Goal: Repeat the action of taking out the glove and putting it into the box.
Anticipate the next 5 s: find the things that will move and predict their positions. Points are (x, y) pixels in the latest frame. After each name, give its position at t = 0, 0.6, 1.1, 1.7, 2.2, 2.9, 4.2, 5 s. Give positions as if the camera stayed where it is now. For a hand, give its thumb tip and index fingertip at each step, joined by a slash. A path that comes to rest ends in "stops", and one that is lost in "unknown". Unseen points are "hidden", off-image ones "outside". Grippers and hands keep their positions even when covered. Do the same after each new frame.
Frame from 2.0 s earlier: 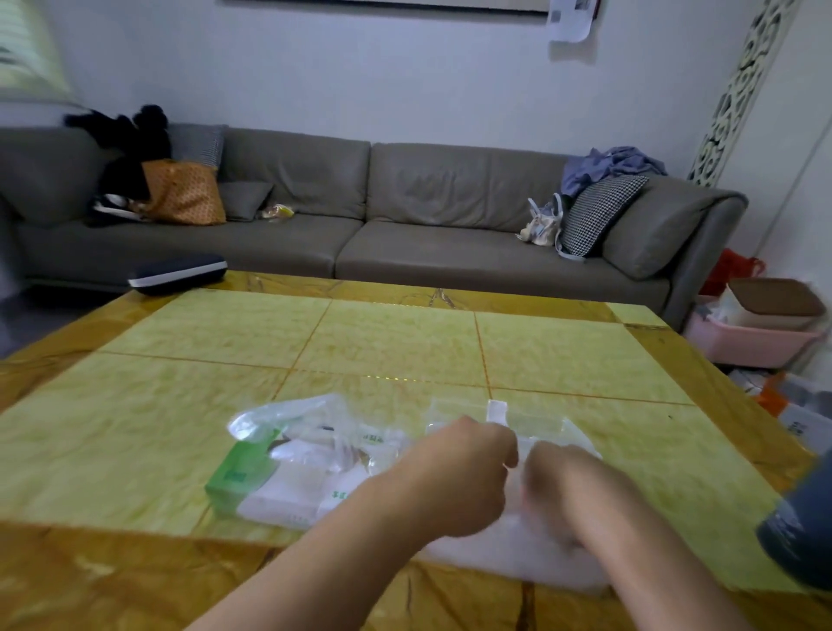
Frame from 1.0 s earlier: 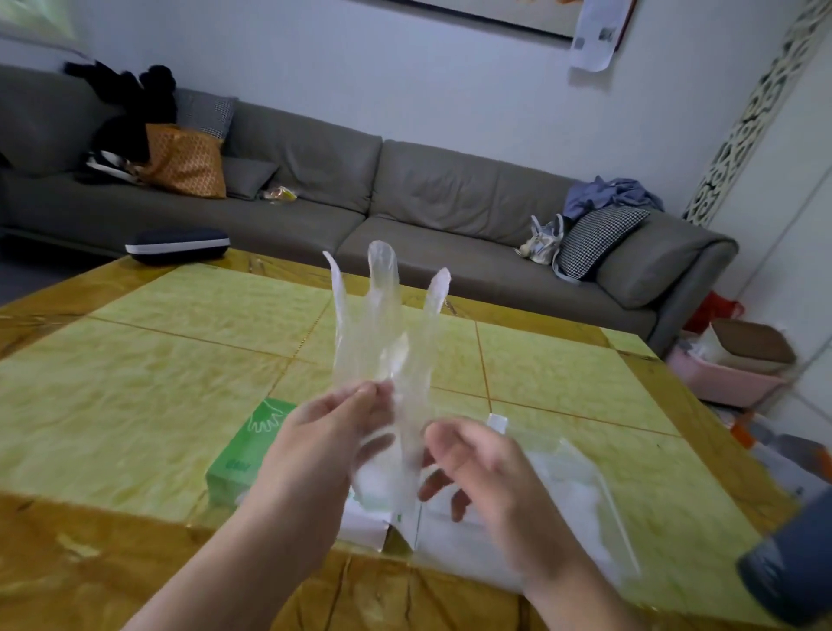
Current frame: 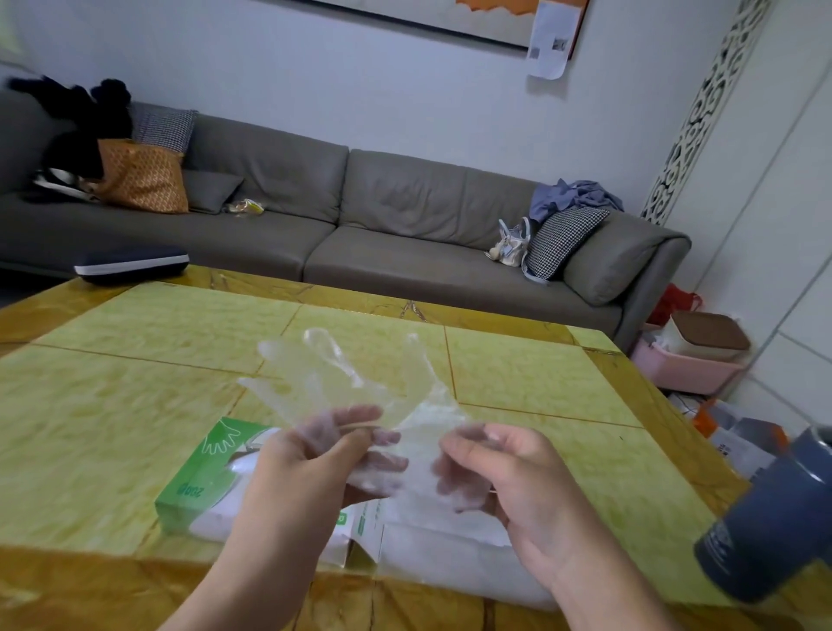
clear plastic glove: (383, 416) (478, 411) (489, 469) (500, 503) (500, 510) (472, 507) hidden hidden
left hand: (363, 439)/(380, 421) (341, 459)/(358, 407) (458, 485)/(484, 502) (448, 525)/(468, 512) (467, 559)/(463, 511) (446, 535)/(458, 520) (450, 496)/(483, 496) (264, 453)/(273, 468)
right hand: (446, 445)/(443, 453) (535, 432)/(536, 431) (518, 484)/(521, 476) (562, 494)/(546, 479) (563, 489)/(549, 482) (493, 526)/(496, 544) (494, 503)/(483, 518) (327, 573)/(289, 526)

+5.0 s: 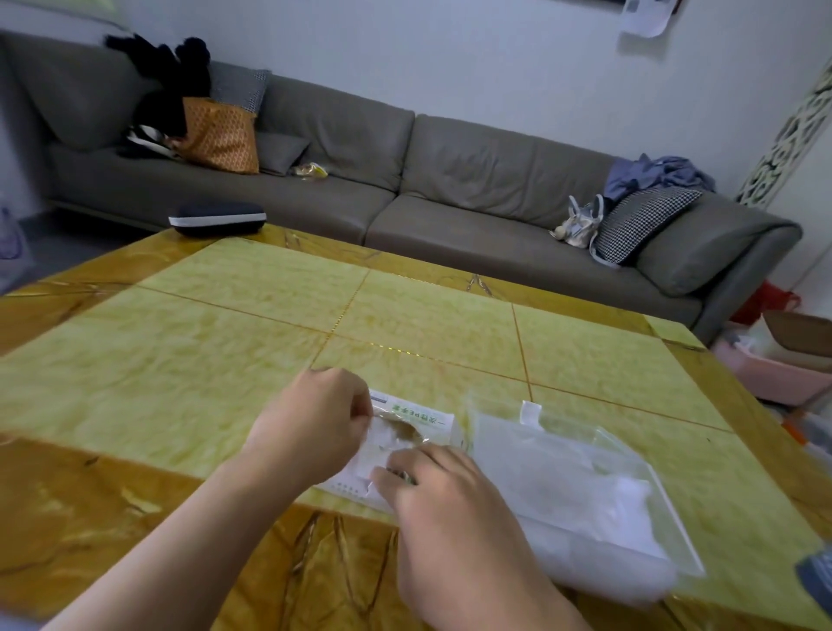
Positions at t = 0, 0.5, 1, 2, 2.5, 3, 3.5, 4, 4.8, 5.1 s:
clear plastic glove: (377, 436) (388, 413) (404, 342) (505, 379) (531, 375) (577, 493) (592, 500) (585, 521) (555, 499) (554, 499)
left hand: (356, 409)/(364, 423) (383, 366)/(391, 380) (346, 317)/(369, 327) (454, 440)/(466, 403) (484, 433)/(498, 371) (591, 450)/(620, 456) (589, 543)/(563, 498) (548, 523)/(555, 525) (523, 508)/(524, 494) (508, 511)/(505, 505)
right hand: (419, 531)/(379, 481) (412, 611)/(373, 538) (412, 517)/(374, 462) (544, 386)/(541, 393) (616, 401)/(616, 403) (645, 463)/(645, 480) (654, 484)/(642, 484) (656, 463)/(627, 456) (583, 540)/(598, 532) (583, 542)/(589, 549)

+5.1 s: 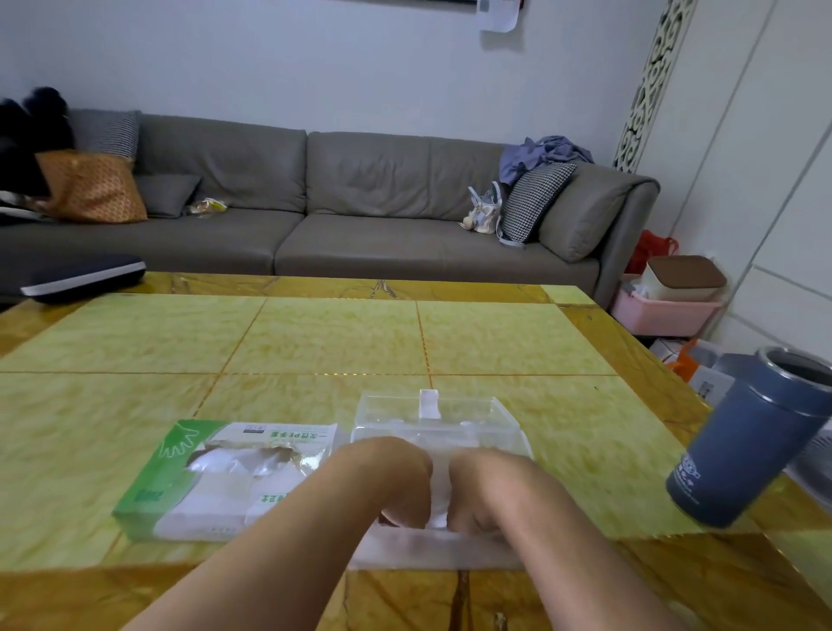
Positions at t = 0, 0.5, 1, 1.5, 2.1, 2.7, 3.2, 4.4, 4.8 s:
clear plastic glove: hidden hidden hidden (267, 469) (246, 393) (264, 362) (306, 393) (462, 460) (466, 476)
left hand: (395, 508)/(399, 502) (297, 396)/(303, 405) (235, 446)/(232, 458) (264, 440)/(262, 452) (183, 348)/(206, 364) (210, 380)/(244, 365) (232, 361)/(283, 401) (437, 487)/(450, 473) (425, 519)/(440, 487)
right hand: (470, 517)/(475, 522) (448, 439)/(416, 430) (299, 606)/(241, 538) (290, 580)/(232, 531) (293, 550)/(226, 508) (304, 408)/(328, 397) (379, 405)/(370, 391) (469, 438)/(482, 421) (523, 428)/(514, 414)

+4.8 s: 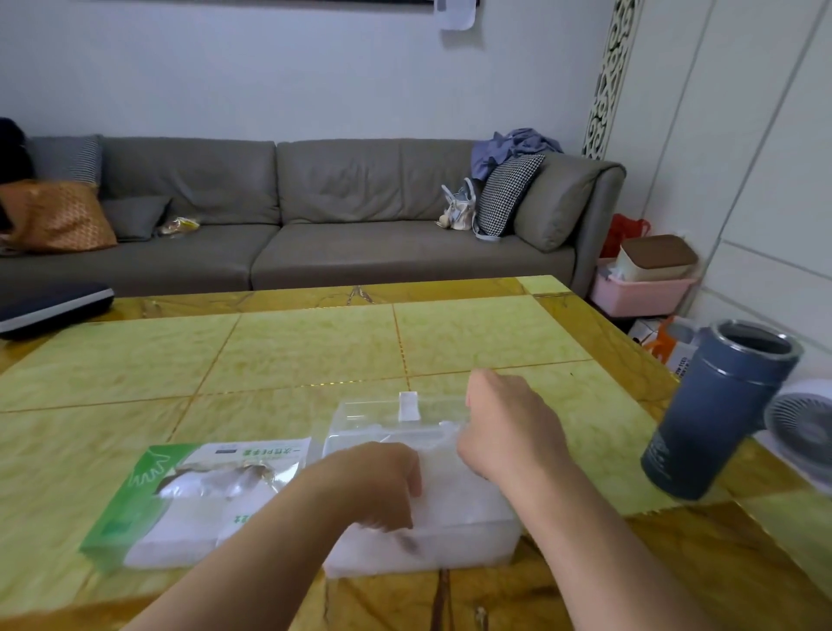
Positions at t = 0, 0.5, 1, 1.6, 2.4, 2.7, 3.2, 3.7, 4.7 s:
clear plastic glove: (439, 475) (423, 483) (413, 489) (412, 489) hidden hidden hidden hidden hidden
clear plastic glove: hidden hidden hidden hidden hidden hidden (227, 488) (180, 442) (245, 477)
left hand: (402, 522)/(417, 489) (419, 523)/(420, 500) (391, 519)/(375, 511) (375, 503)/(385, 493) (374, 464)/(395, 462) (196, 456)/(190, 469) (203, 458)/(206, 475) (134, 399)/(156, 430) (198, 433)/(209, 435)
right hand: (490, 422)/(480, 409) (437, 478)/(450, 493) (439, 521)/(442, 515) (444, 513)/(443, 506) (444, 472)/(426, 479) (321, 498)/(277, 473) (258, 598)/(239, 566) (266, 574)/(225, 543) (337, 395)/(351, 369)

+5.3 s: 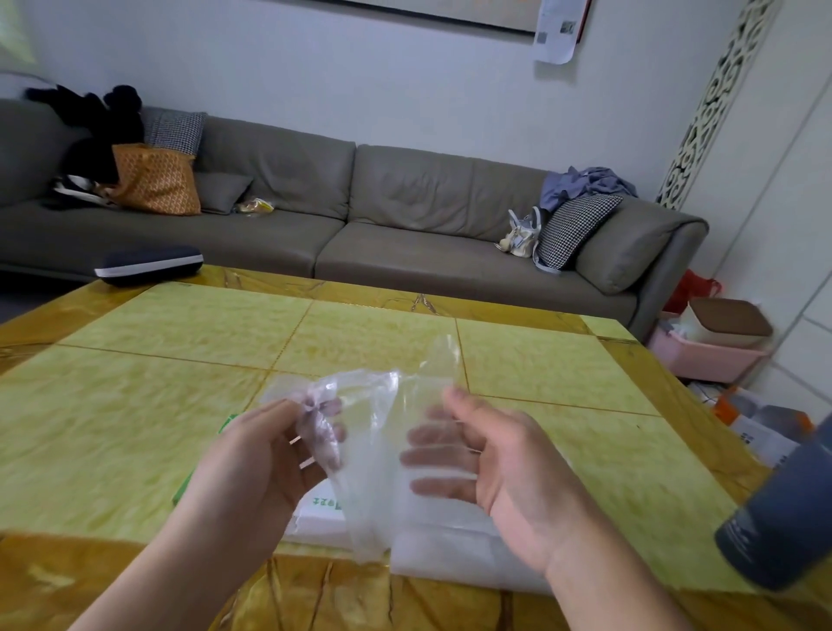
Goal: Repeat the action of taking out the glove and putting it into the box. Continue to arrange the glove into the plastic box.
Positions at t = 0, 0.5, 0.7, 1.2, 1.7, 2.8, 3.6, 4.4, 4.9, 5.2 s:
clear plastic glove: (370, 436) (412, 497) (393, 469) (419, 450) (421, 479) (504, 498) (486, 492) (482, 496) hidden hidden
left hand: (311, 407)/(330, 407) (376, 439)/(387, 438) (367, 455)/(368, 445) (308, 381)/(349, 413) (367, 422)/(369, 441) (473, 510)/(471, 518) (472, 513)/(460, 518) (443, 507)/(455, 509) (442, 463)/(458, 459) (299, 440)/(288, 453)
right hand: (437, 401)/(421, 421) (455, 461)/(426, 456) (456, 416)/(435, 426) (484, 417)/(482, 428) (476, 430)/(472, 439) (519, 456)/(533, 471) (498, 506)/(494, 513) (503, 525)/(476, 515) (513, 475)/(480, 479) (383, 530)/(337, 478)

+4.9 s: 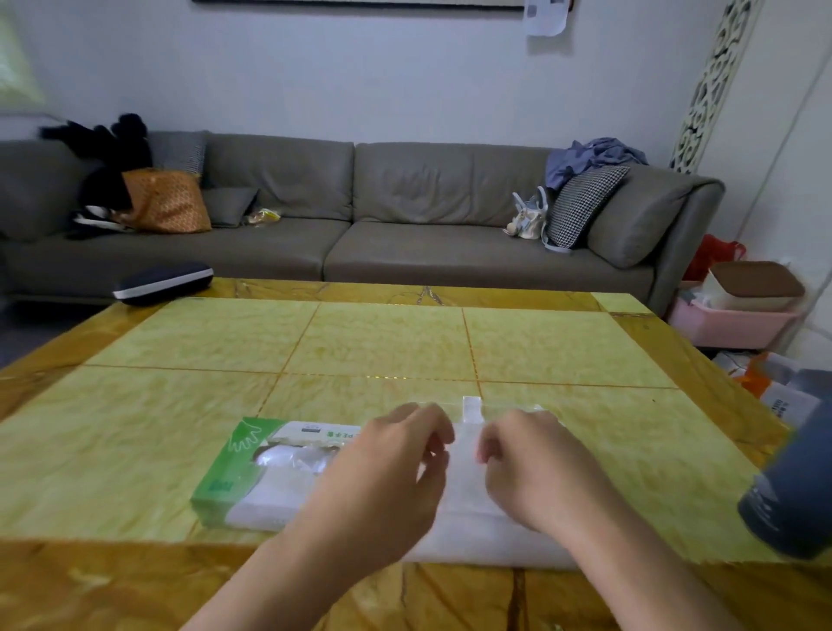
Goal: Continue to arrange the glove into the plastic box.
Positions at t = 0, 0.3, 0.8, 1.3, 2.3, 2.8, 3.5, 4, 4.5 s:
clear plastic glove: hidden hidden hidden hidden (284, 404) (177, 323) (456, 353) (511, 457) (518, 480)
left hand: (439, 449)/(453, 444) (304, 438)/(295, 450) (299, 440)/(305, 451) (331, 432)/(320, 434) (250, 353)/(271, 375) (146, 329)/(127, 328) (290, 369)/(318, 386) (468, 462)/(499, 467) (486, 514)/(472, 513)
right hand: (514, 456)/(482, 463) (385, 517)/(339, 470) (348, 558)/(320, 553) (350, 616)/(318, 559) (348, 545)/(304, 498) (342, 539)/(306, 500) (525, 360)/(519, 382) (519, 426)/(533, 447) (558, 447)/(569, 448)

